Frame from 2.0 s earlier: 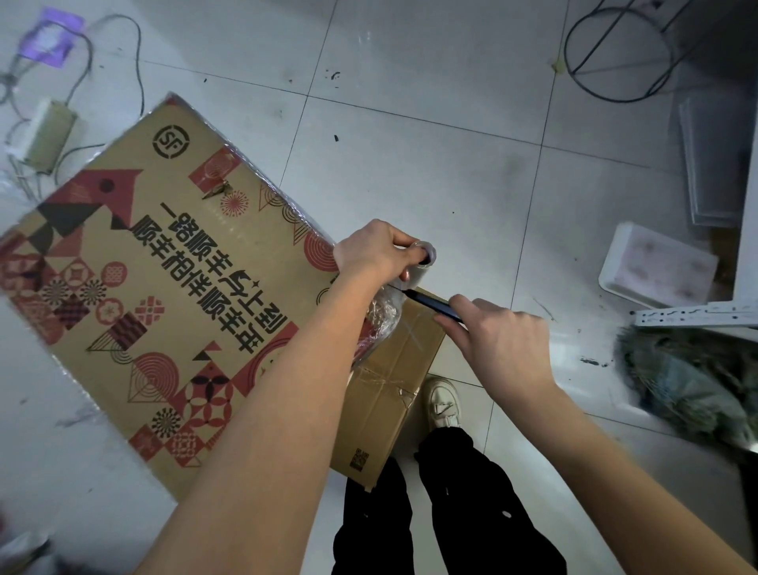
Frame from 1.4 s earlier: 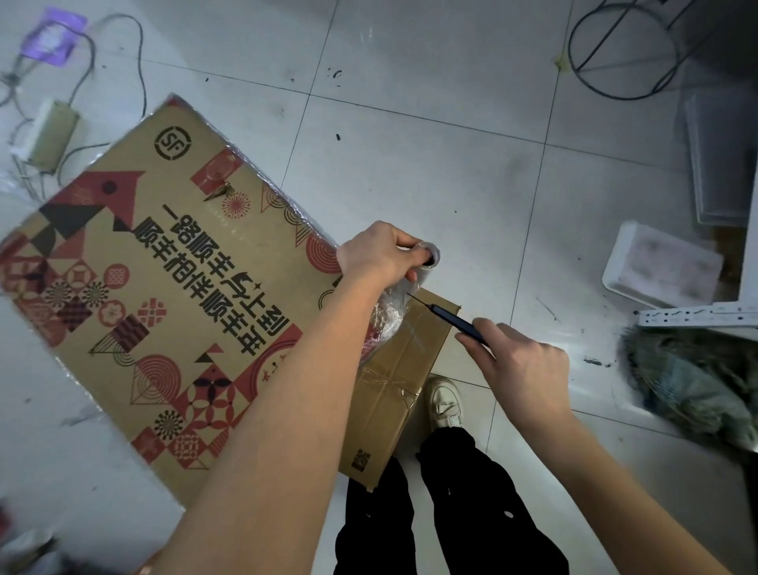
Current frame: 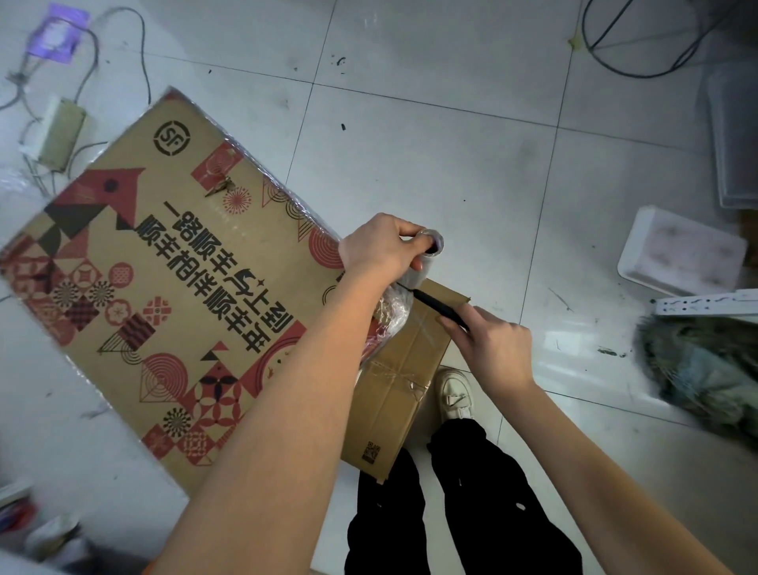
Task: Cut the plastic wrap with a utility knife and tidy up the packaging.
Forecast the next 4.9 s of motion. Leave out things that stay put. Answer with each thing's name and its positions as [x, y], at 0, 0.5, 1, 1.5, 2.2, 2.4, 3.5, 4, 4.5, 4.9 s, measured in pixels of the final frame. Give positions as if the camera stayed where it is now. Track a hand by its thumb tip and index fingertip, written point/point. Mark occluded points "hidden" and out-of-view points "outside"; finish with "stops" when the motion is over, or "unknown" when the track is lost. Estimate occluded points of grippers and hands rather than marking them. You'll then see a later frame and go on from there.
black utility knife: [443, 309] [437, 309] [437, 304] [441, 310] [435, 314] [442, 316] [448, 322] [459, 333] [438, 316] [435, 310]
left hand: [435, 226]/[431, 228] [421, 226]/[422, 220] [416, 218]/[418, 211] [415, 220]/[416, 214] [416, 217]/[415, 212] stops
right hand: [446, 309]/[459, 315] [440, 310]/[456, 318] [442, 307]/[456, 316] [444, 314]/[461, 326] [434, 316]/[448, 325] [445, 321]/[456, 332] [453, 325]/[467, 338] [468, 343]/[471, 347] [441, 317]/[448, 325] [438, 313]/[447, 323]

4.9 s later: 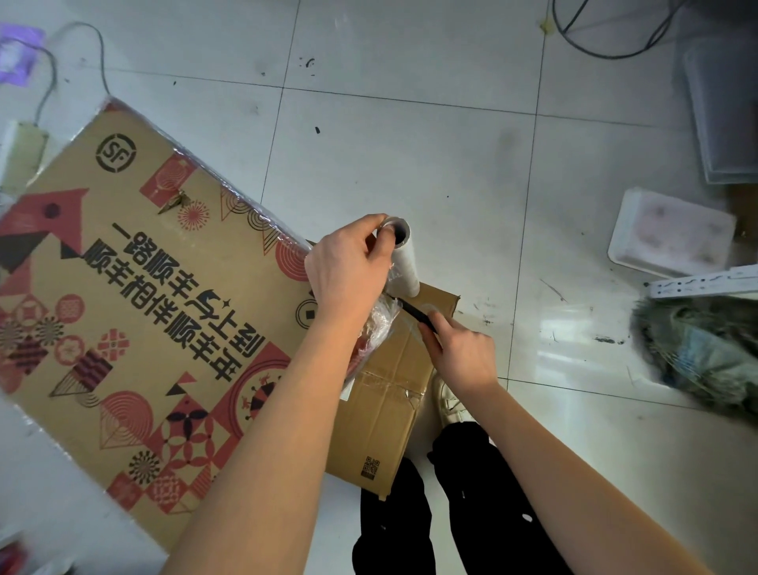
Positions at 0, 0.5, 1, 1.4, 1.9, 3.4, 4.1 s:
black utility knife: [422, 318] [421, 319] [423, 322] [419, 321] [415, 315] [449, 351] [404, 373]
right hand: [425, 320]/[436, 329] [424, 322]/[436, 330] [429, 328]/[440, 337] [419, 327]/[435, 335] [417, 328]/[431, 329] [445, 361]/[455, 367] [400, 386]/[394, 389]

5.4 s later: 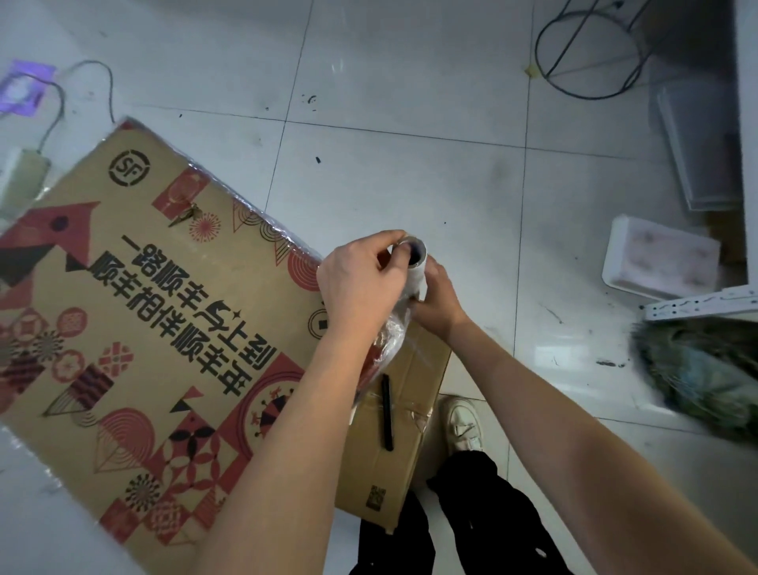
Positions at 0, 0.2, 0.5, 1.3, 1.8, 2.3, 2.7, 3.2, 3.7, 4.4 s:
cardboard box with red print: [160, 332] [160, 332] [160, 332] [61, 352] [35, 330] [29, 331] [29, 322] [26, 321] [33, 317] [27, 307]
roll of plastic wrap: [411, 273] [412, 272] [426, 278] [403, 254] [357, 208] [350, 200] [372, 204] [395, 221] [426, 232] [445, 248]
left hand: [407, 235]/[406, 227] [411, 230]/[408, 221] [445, 295]/[364, 202] [196, 304]/[150, 174] [13, 115]/outside [53, 97]/outside [52, 89]/outside [53, 87]/outside [57, 79]/outside [34, 61]/outside
right hand: [403, 298]/[404, 255] [411, 308]/[400, 291] [418, 304]/[416, 285] [377, 270]/[382, 245] [332, 206]/[343, 193] [324, 185]/[337, 177] [350, 182]/[362, 189] [376, 192]/[387, 207] [411, 201]/[411, 221] [442, 219]/[435, 234]

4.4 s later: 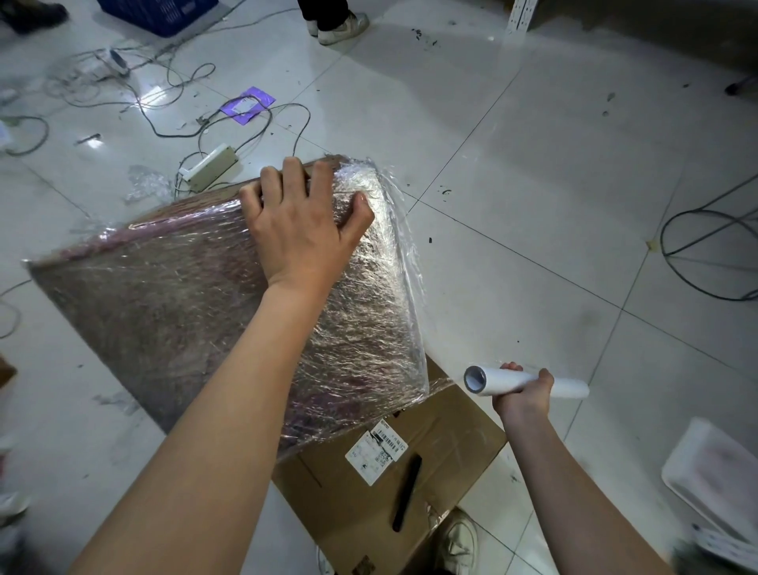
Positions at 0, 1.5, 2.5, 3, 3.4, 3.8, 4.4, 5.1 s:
cardboard box with red print: [240, 301] [251, 298] [239, 279] [244, 287] [237, 293] [239, 284] [244, 275] [246, 290]
roll of plastic wrap: [525, 384] [557, 428] [440, 488] [428, 494] [430, 493] [438, 499] [441, 500] [423, 483]
left hand: [350, 191]/[311, 179] [369, 189]/[328, 180] [350, 162]/[306, 141] [349, 169]/[309, 156] [349, 173]/[307, 164] [347, 163]/[306, 151] [343, 152]/[304, 143] [344, 167]/[307, 163]
right hand: [533, 360]/[520, 368] [555, 397]/[544, 412] [436, 478]/[449, 485] [423, 491]/[428, 504] [408, 498]/[431, 512] [418, 502]/[444, 513] [420, 505]/[445, 513] [456, 380]/[458, 372]

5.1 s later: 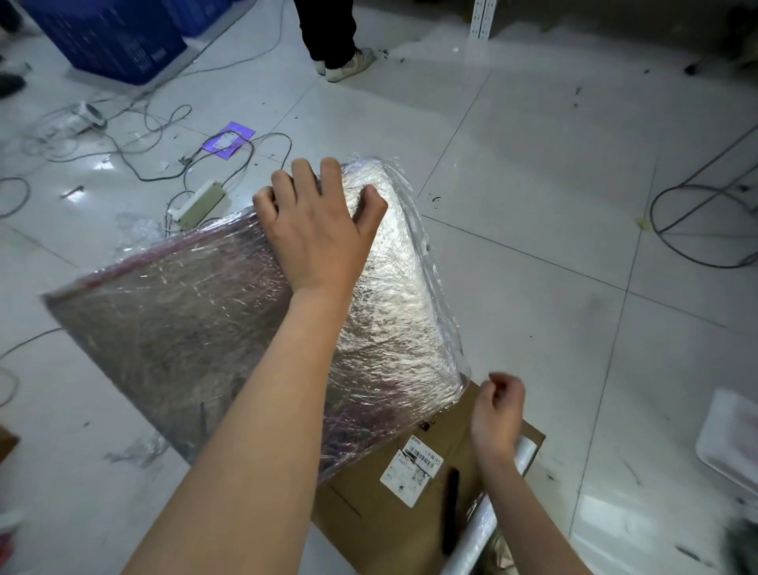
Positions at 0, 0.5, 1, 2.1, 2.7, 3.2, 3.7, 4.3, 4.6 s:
left hand: [358, 182]/[319, 183] [364, 190]/[324, 189] [365, 190]/[323, 186] [365, 189]/[327, 186] [363, 183]/[325, 183] [362, 185]/[324, 183] [366, 189]/[326, 190] [373, 196]/[330, 192] [398, 143]/[353, 159]
right hand: [490, 384]/[490, 375] [431, 195]/[431, 185] [417, 180]/[403, 179] [389, 163]/[387, 167] [398, 149]/[394, 176] [396, 167]/[400, 181] [395, 155]/[399, 157] [369, 161]/[378, 167] [391, 156]/[387, 178]

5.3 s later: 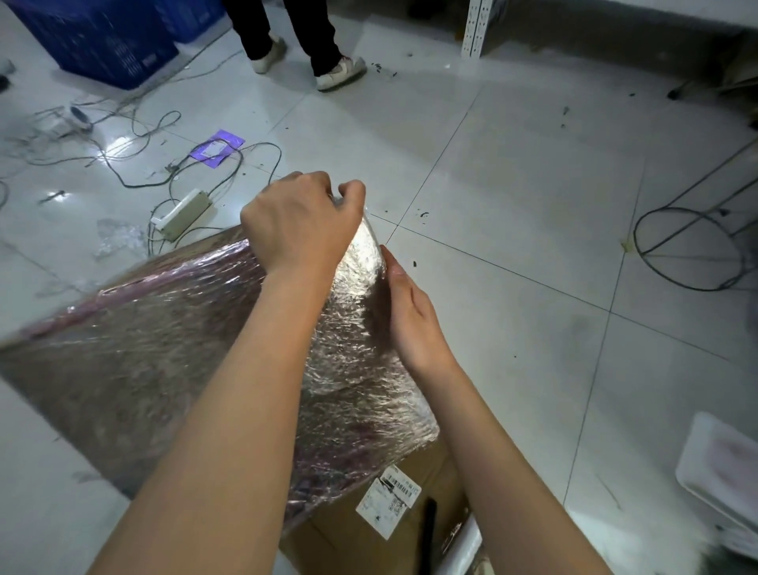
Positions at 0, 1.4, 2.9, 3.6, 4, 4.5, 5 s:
cardboard box with red print: [225, 373] [226, 371] [234, 378] [234, 386] [234, 395] [261, 401] [292, 422]
left hand: [336, 175]/[319, 198] [329, 170]/[312, 195] [321, 176]/[308, 194] [119, 285]/[99, 270] outside/[95, 430] [167, 514]/[193, 484] outside/[251, 554]
right hand: [392, 262]/[377, 246] [432, 388]/[421, 376] [361, 186]/[332, 210] [362, 189]/[352, 240] [352, 212]/[342, 246] [368, 324]/[368, 318] [435, 407]/[410, 393]

